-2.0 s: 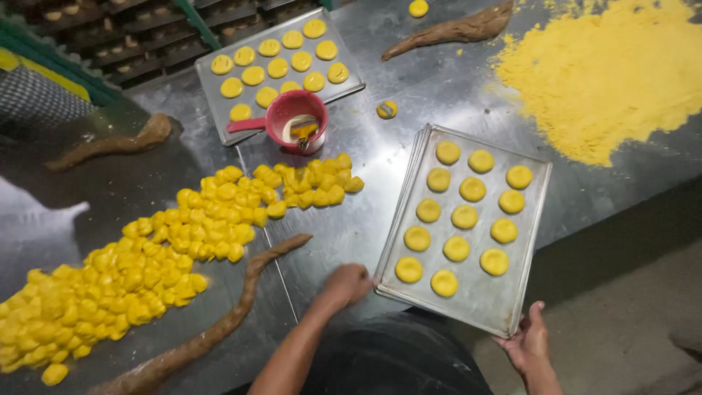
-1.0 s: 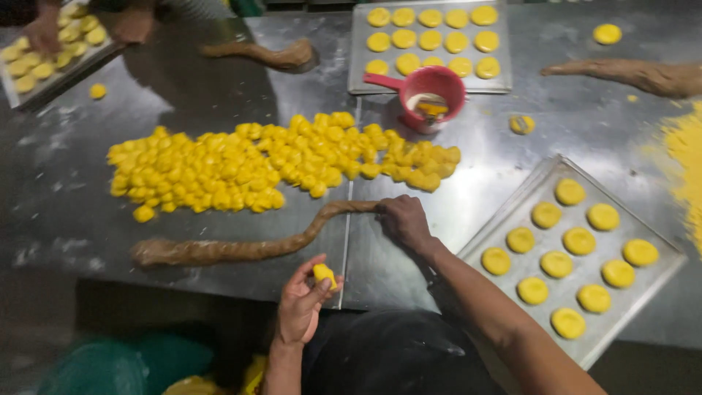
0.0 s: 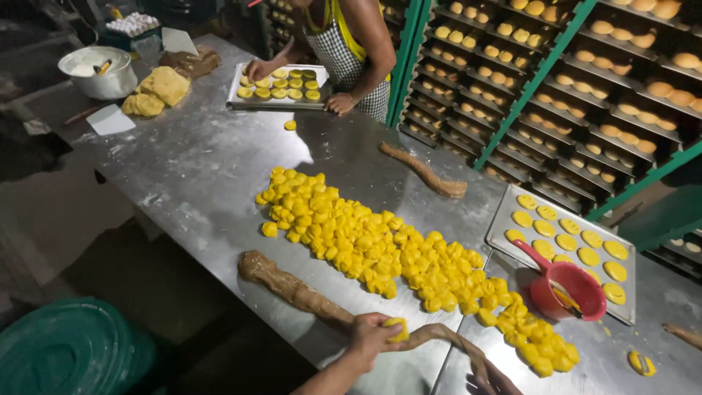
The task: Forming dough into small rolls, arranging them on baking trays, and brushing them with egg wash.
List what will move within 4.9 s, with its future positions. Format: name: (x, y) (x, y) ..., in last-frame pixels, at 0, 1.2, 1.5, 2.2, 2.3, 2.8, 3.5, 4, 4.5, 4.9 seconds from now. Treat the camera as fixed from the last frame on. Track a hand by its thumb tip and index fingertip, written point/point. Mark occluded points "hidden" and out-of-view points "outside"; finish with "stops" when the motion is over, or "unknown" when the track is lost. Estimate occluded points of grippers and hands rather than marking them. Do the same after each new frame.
small yellow dough piece: (396, 329) outside outside outside outside outside outside outside outside outside
left hand: (400, 327)/(398, 324) outside outside outside/(485, 388) outside/(444, 374) (382, 368)/(383, 354) (353, 352)/(356, 346) outside outside outside
right hand: (482, 380)/(479, 363) outside outside outside outside outside outside outside outside outside

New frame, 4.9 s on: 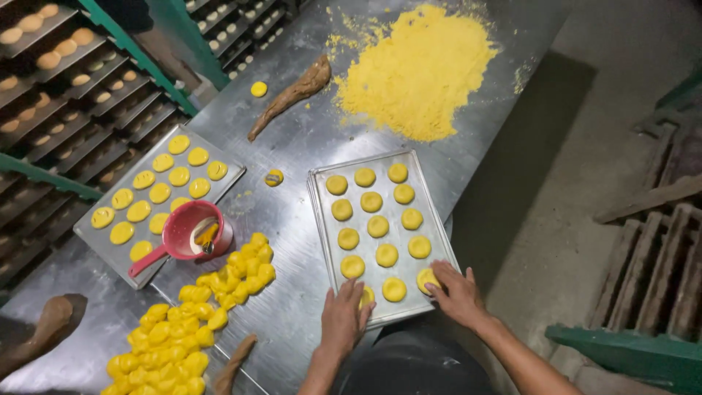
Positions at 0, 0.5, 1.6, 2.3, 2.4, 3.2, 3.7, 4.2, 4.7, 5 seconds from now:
left hand: (372, 306)/(361, 284) (356, 217)/(326, 187) (368, 189)/(357, 158) (382, 239)/(361, 206) (383, 246)/(360, 209) (404, 274)/(387, 232) (386, 312)/(365, 270) (395, 321)/(365, 282) (358, 269)/(347, 249) (318, 286)/(316, 278)
right hand: (427, 289)/(429, 270) (392, 192)/(404, 165) (383, 185)/(390, 165) (379, 235)/(378, 205) (380, 229)/(378, 208) (401, 258)/(405, 228) (414, 295)/(418, 261) (391, 311)/(384, 277) (388, 264)/(386, 244) (343, 264)/(338, 250)

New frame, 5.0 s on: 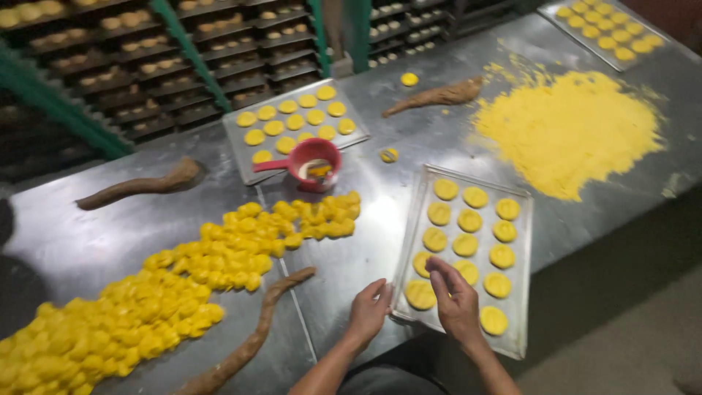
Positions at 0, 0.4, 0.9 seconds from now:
left hand: (392, 287)/(389, 279) (398, 285)/(398, 245) (292, 356)/(278, 349)
right hand: (429, 280)/(428, 266) (402, 242)/(382, 240) (400, 161)/(394, 148)

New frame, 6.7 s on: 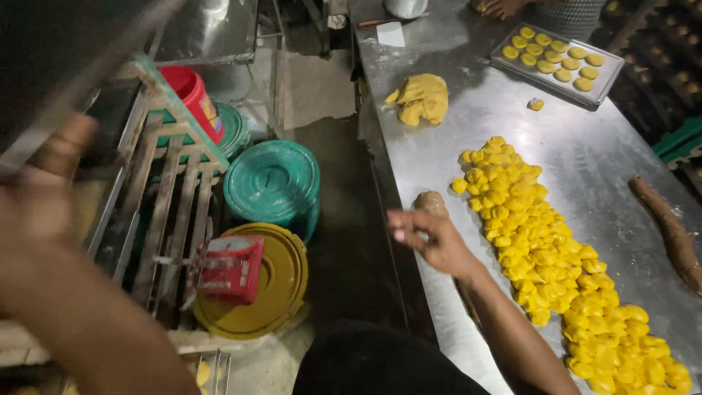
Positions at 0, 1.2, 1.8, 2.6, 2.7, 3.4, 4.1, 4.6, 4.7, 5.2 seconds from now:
metal tray with purple dough: hidden (350, 138) (341, 163) (326, 149) (332, 120) (339, 136) stops
large lump of yellow dough: (421, 100) (421, 100) (421, 100) (421, 100) (476, 120) (489, 145) (398, 168) (325, 183) (325, 183) (316, 177)
right hand: (398, 240)/(393, 222) (408, 173)/(399, 180) (394, 182)/(392, 190) (466, 74)/(473, 68) (466, 86)/(468, 86) (498, 130)/(495, 125) (400, 132)/(391, 140) (421, 156)/(419, 162) (430, 155)/(428, 160) (457, 202)/(454, 203)

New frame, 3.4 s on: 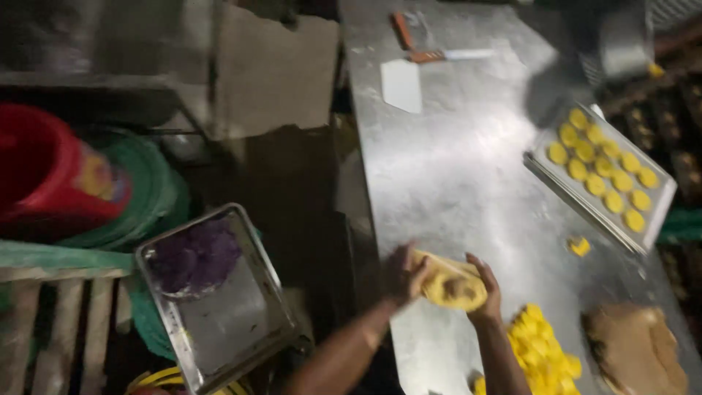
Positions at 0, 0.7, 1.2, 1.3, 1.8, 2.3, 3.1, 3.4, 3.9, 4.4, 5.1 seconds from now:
large lump of yellow dough: (452, 285) (314, 299) (236, 253) (240, 248) (234, 230) (217, 239) (217, 239) hidden hidden hidden hidden
left hand: (428, 262)/(412, 241) (273, 290)/(266, 276) (224, 292)/(201, 294) (243, 275)/(214, 265) (258, 249)/(235, 219) (286, 277)/(271, 241) outside outside outside outside outside
right hand: (468, 280)/(470, 264) (329, 258)/(317, 257) (357, 278)/(358, 272) (365, 291)/(365, 287) (388, 336)/(387, 328) (346, 388)/(347, 369) outside outside outside outside outside

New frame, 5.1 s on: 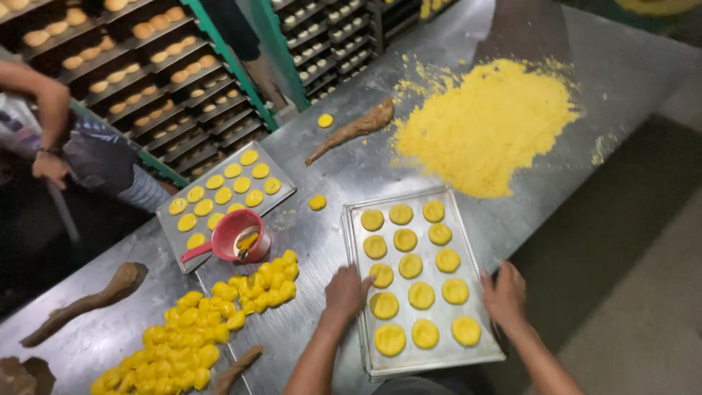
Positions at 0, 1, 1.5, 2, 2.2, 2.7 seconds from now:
metal baking tray of yellow dough rounds: (416, 278) (428, 257) stops
small razor blade: (328, 336) (328, 336) (328, 336) (328, 336) (328, 336) (329, 315)
left hand: (375, 281)/(355, 273) (436, 246)/(428, 218) (442, 303)/(444, 280) (448, 346)/(442, 300) (396, 348)/(380, 313) outside
right hand: (479, 274)/(499, 262) (434, 240)/(444, 210) (438, 277)/(447, 245) (442, 306)/(456, 274) (407, 304)/(421, 269) (334, 324)/(332, 313)

